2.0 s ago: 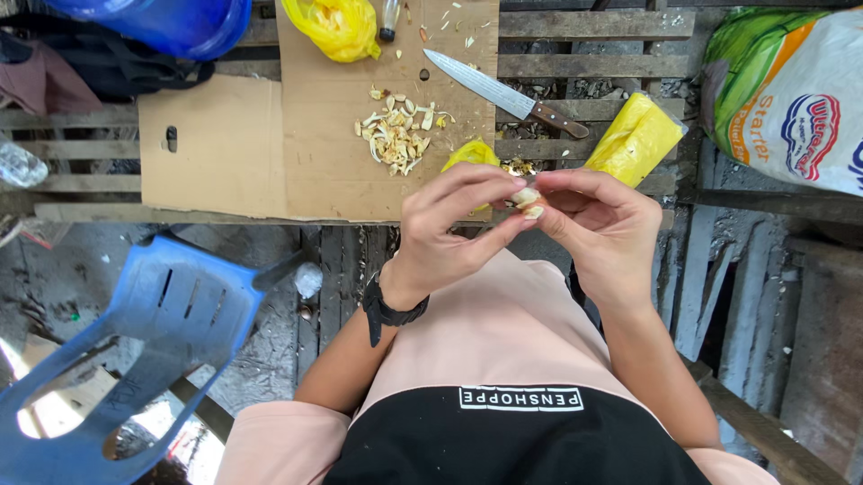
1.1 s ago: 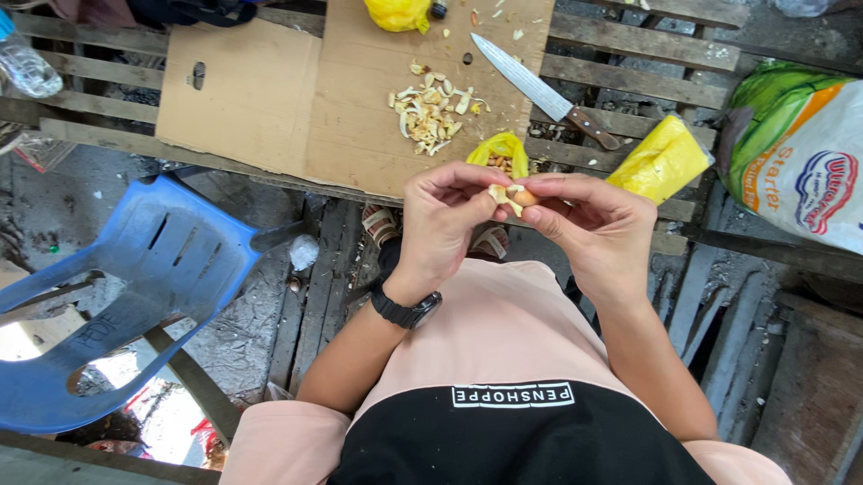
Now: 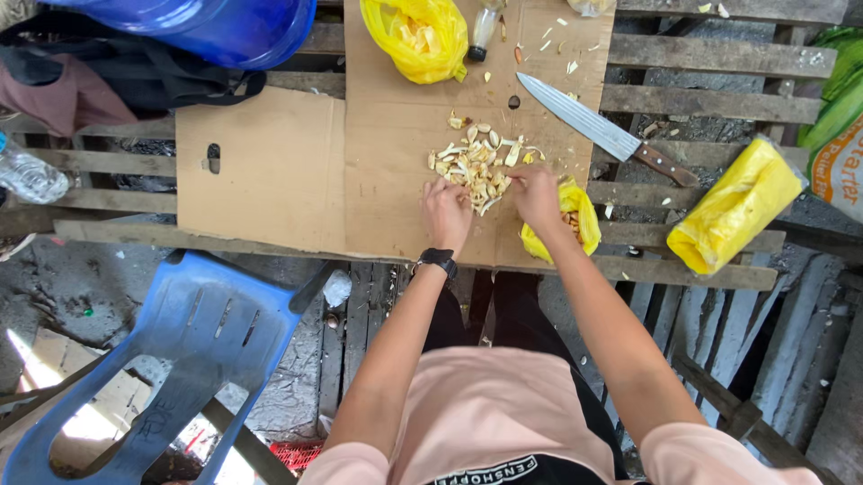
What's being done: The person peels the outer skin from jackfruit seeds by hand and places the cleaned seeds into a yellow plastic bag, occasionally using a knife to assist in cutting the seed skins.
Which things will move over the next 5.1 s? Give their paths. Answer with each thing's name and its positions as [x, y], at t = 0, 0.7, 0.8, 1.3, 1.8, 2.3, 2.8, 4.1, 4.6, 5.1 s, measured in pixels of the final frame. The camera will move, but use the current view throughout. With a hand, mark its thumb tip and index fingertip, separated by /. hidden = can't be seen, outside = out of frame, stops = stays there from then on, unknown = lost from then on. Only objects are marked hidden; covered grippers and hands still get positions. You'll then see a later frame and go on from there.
jackfruit seed: hidden hidden [500, 155] [560, 260] [602, 276] [592, 296] [598, 376] [617, 425] [669, 418] [592, 221]
left hand: [463, 197]/[466, 192] [474, 189]/[467, 183] [475, 181]/[470, 174] [542, 271]/[538, 230] [502, 216]/[503, 194] [564, 294]/[572, 274] [575, 382]/[587, 376] [579, 413]/[582, 413] [581, 424]/[583, 413] [489, 217]/[493, 205]
right hand: [515, 180]/[510, 173] [487, 166]/[493, 158] [499, 162]/[505, 148] [583, 275]/[582, 249] [624, 294]/[626, 267] [615, 306]/[614, 288] [599, 374]/[621, 369] [638, 443]/[647, 427] [674, 434]/[668, 399] [590, 223]/[591, 211]

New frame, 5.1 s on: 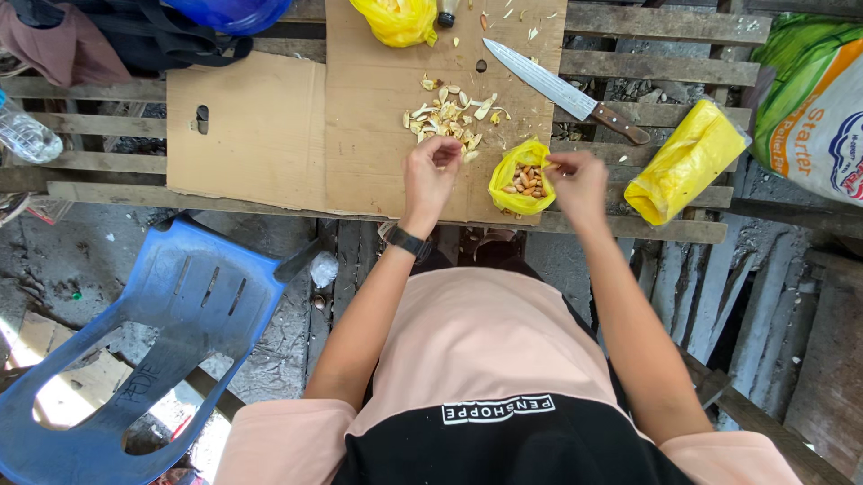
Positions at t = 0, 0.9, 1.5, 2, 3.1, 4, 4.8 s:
jackfruit seed: hidden hidden [483, 97] [527, 167] [531, 252] [538, 254] [544, 260]
left hand: [459, 153]/[461, 141] [444, 168]/[450, 147] [445, 142]/[441, 133] [505, 171]/[507, 152] [513, 251]/[520, 234] [507, 241]/[513, 229] [535, 268]/[539, 246]
right hand: [548, 170]/[548, 158] [467, 126]/[472, 116] [478, 101]/[488, 94] [536, 187]/[534, 154] [543, 269]/[547, 245] [561, 273]/[566, 257] [551, 264]/[565, 251]

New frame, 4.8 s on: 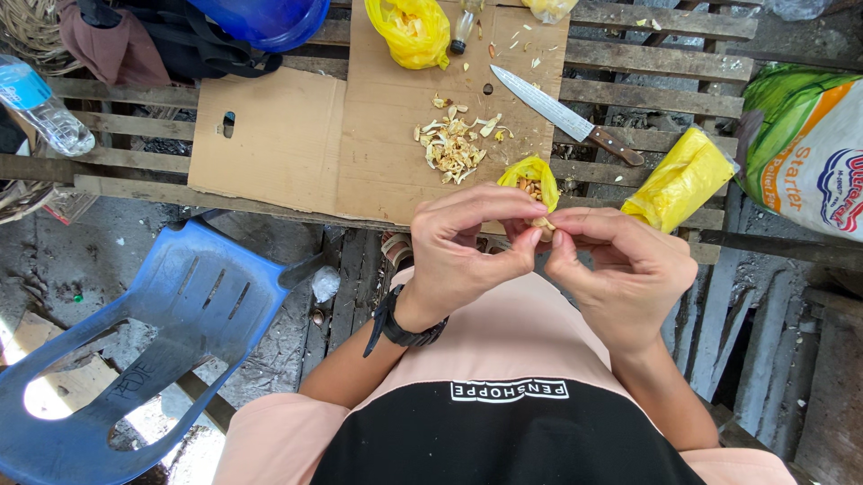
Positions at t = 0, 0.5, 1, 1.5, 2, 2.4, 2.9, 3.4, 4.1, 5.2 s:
jackfruit seed: [542, 226] [542, 223] [548, 229] [548, 219] [549, 234] [550, 228] [549, 229] [548, 233] [546, 210] [566, 199]
left hand: [535, 234]/[538, 209] [527, 230]/[533, 202] [549, 247]/[546, 217] [532, 236]/[526, 220] [526, 248]/[527, 233] [525, 242]/[530, 232] [519, 236]/[523, 225] [523, 244]/[527, 234] [532, 234]/[525, 206] [531, 217]/[535, 176]
right hand: [548, 233]/[560, 219] [554, 238]/[559, 215] [561, 224]/[574, 218] [569, 229]/[578, 215] [566, 235]/[573, 226] [561, 233]/[567, 224] [573, 232]/[573, 219] [562, 232]/[564, 225] [557, 224]/[571, 215] [583, 205]/[589, 194]

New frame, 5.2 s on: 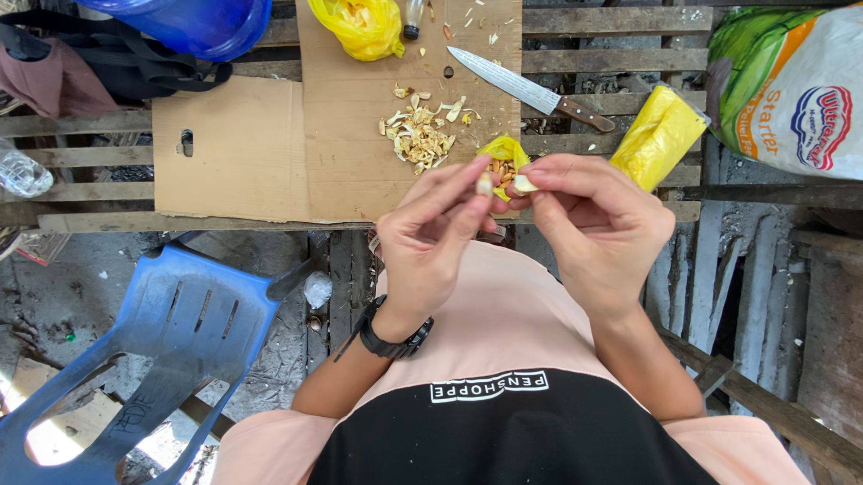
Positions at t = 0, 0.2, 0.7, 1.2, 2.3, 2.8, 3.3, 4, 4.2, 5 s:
jackfruit seed: [518, 186] [509, 189] [507, 203] [499, 198] [416, 165] [451, 174] [493, 190] hidden hidden hidden
jackfruit seed: hidden hidden hidden hidden hidden hidden hidden hidden [434, 130] [453, 151]
left hand: [484, 209]/[482, 165] [495, 212]/[498, 180] [487, 221]/[498, 193] [485, 213]/[491, 185] [411, 173]/[415, 162] [447, 177]/[450, 169] [483, 184]/[483, 181] [429, 170]/[422, 175] [419, 169]/[414, 171] [436, 153]/[438, 133]
right hand: [536, 190]/[539, 177] [515, 205]/[528, 172] [514, 208]/[522, 192] [511, 208]/[515, 189] [440, 154]/[448, 147] [454, 170]/[449, 168] [505, 180]/[504, 171] [439, 140]/[430, 128] [435, 136]/[433, 124] [470, 162]/[463, 138]

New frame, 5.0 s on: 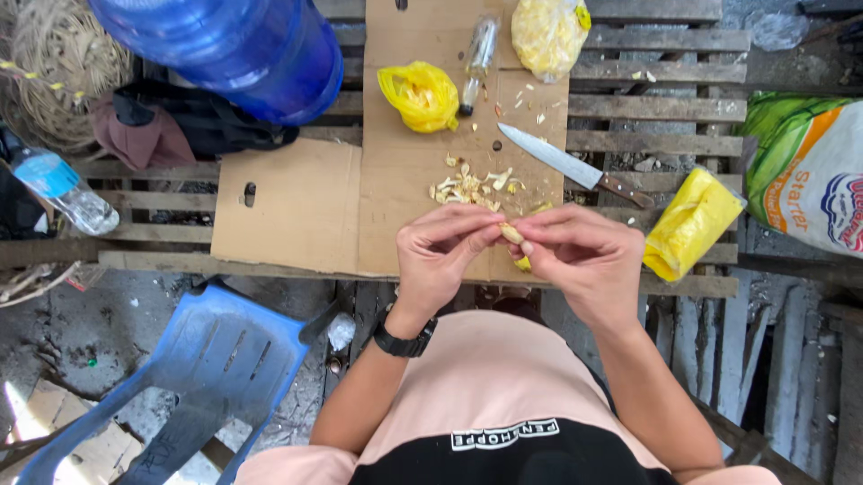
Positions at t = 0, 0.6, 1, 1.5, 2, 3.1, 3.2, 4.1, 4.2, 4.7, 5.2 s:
jackfruit seed: [511, 233] [544, 257] [549, 272] [551, 283] [542, 281] [544, 286] [543, 287] [542, 214] [533, 212] [527, 238] hidden
left hand: [494, 232]/[497, 216] [518, 267]/[530, 249] [527, 273]/[534, 256] [531, 283]/[536, 272] [507, 275]/[511, 264] [526, 285]/[526, 273] [525, 283]/[522, 269] [469, 226]/[468, 220] [470, 231]/[469, 229] [476, 227]/[471, 226] [455, 229]/[448, 219]
right hand: [526, 244]/[522, 224] [539, 261]/[556, 254] [556, 287]/[565, 264] [552, 308]/[561, 264] [564, 287]/[561, 258] [548, 296]/[585, 264] [546, 299]/[587, 270] [550, 221]/[549, 210] [532, 215]/[534, 202] [533, 237]/[529, 231] [462, 182]/[469, 170]

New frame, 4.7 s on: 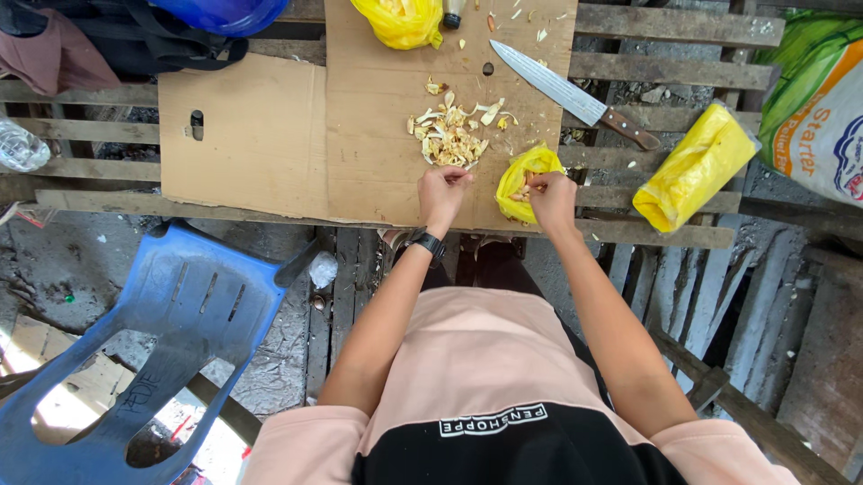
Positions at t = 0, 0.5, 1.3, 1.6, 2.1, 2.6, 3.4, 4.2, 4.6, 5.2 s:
jackfruit seed: hidden hidden [495, 183] [542, 242] [558, 274] [550, 312] [546, 330] [563, 329] [564, 325] [534, 287]
left hand: [471, 175]/[466, 174] [448, 175]/[439, 163] [487, 187]/[490, 161] [518, 244]/[525, 221] [533, 307]/[554, 275] [520, 293]/[534, 282] [530, 312]/[542, 296] [546, 336]/[556, 314] [541, 351]/[552, 327] [518, 273]/[512, 222]
right hand: [535, 187]/[532, 180] [457, 116]/[465, 102] [506, 206]/[501, 167] [562, 266]/[553, 241] [563, 285]/[566, 266] [563, 334]/[564, 310] [558, 329]/[567, 316] [571, 317]/[588, 315] [581, 304]/[583, 292] [558, 297]/[568, 278]

